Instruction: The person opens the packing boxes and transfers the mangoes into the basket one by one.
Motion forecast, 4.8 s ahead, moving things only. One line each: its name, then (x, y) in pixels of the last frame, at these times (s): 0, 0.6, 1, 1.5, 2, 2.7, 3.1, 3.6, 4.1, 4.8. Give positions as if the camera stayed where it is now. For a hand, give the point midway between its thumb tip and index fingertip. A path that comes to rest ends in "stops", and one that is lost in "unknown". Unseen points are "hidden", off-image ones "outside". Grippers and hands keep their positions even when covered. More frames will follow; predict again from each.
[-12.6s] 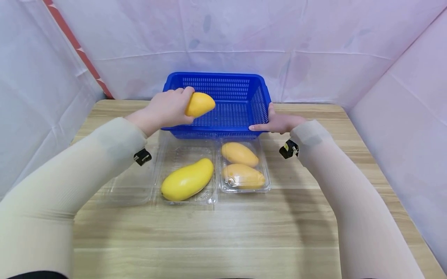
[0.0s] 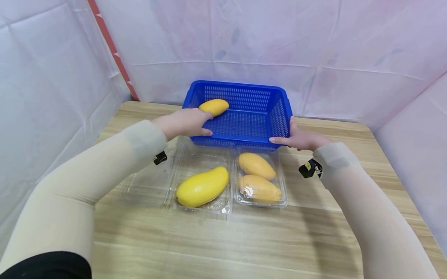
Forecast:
left hand: (219, 126) (221, 129) (223, 133) (225, 138) (228, 143) (229, 156) (227, 165) (220, 181) stops

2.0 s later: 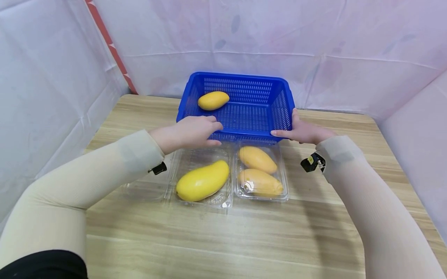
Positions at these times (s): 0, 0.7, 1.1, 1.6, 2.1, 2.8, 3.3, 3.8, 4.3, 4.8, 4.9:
large yellow mango: (203, 182) (203, 182) (203, 182) (203, 182) (203, 182) (203, 181) (203, 181) (204, 180) (205, 176) stops
left hand: (228, 138) (229, 151) (227, 160) (220, 176) (220, 180) (219, 179) (220, 178) (220, 176) (220, 173) (220, 169) (220, 169)

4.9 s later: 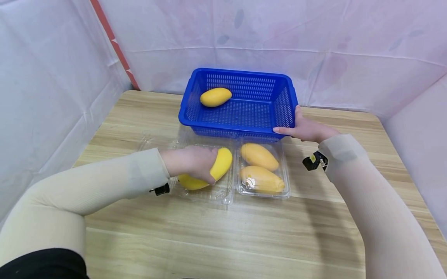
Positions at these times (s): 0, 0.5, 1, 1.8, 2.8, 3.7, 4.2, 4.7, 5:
large yellow mango: (206, 170) (206, 168) (205, 166) (206, 163) (208, 152) (208, 142) (208, 139) (209, 139) (208, 135)
left hand: (222, 166) (221, 164) (220, 163) (221, 158) (223, 146) (223, 136) (223, 134) stops

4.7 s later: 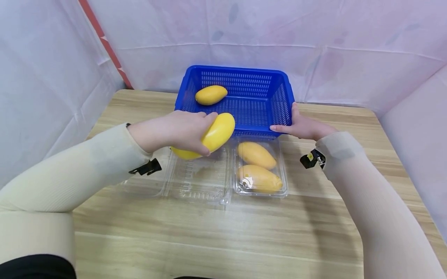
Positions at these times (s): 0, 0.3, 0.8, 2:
large yellow mango: (205, 139) (204, 135) (204, 134) (197, 123)
left hand: (220, 133) (219, 131) (218, 131) (213, 118)

